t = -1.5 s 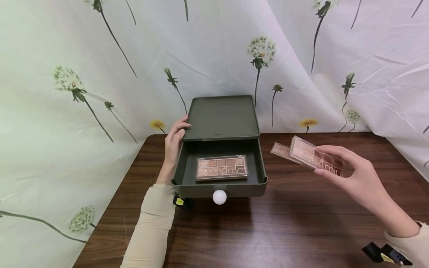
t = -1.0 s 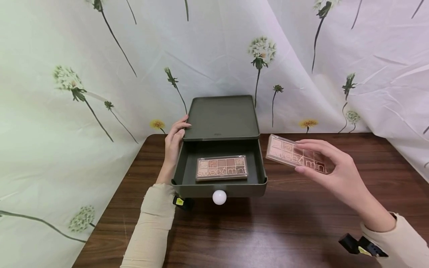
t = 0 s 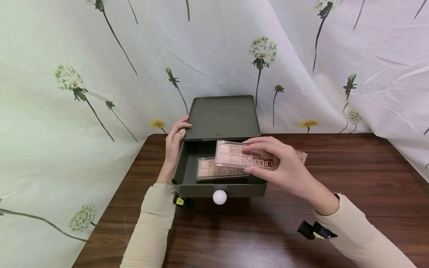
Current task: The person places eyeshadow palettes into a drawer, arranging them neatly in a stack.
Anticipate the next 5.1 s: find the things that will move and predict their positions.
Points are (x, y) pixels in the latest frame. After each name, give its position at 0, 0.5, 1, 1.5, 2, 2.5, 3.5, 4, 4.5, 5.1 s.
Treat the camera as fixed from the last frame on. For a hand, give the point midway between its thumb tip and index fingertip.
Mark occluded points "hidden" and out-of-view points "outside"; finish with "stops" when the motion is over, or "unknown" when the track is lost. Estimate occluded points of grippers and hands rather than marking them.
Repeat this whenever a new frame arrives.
clear-cased eyeshadow palette: (246, 156) (227, 159) (220, 162) stops
right hand: (237, 161) (217, 163) (211, 166) (210, 167) (226, 157) (256, 151) (280, 149) (283, 147) (282, 152) (281, 155)

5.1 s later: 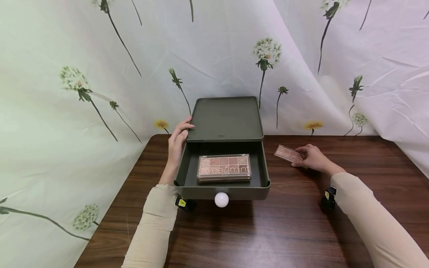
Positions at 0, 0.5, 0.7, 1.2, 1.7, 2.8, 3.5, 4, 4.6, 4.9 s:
clear-cased eyeshadow palette: (292, 156) (293, 153) (295, 154) (298, 155) (299, 157) (252, 161) (226, 162) stops
right hand: (285, 157) (287, 154) (288, 154) (291, 156) (295, 161) (247, 165) (220, 166) (217, 166) (227, 161) (231, 174)

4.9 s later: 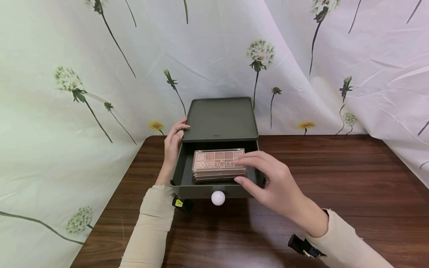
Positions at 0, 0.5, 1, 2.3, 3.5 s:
clear-cased eyeshadow palette: (219, 160) (219, 160) (219, 160) (220, 147) hidden
dark green drawer with white knob: (219, 171) (219, 171) (218, 170) (219, 156) (220, 141)
right hand: (227, 171) (216, 205) (209, 200) (209, 178) (211, 155)

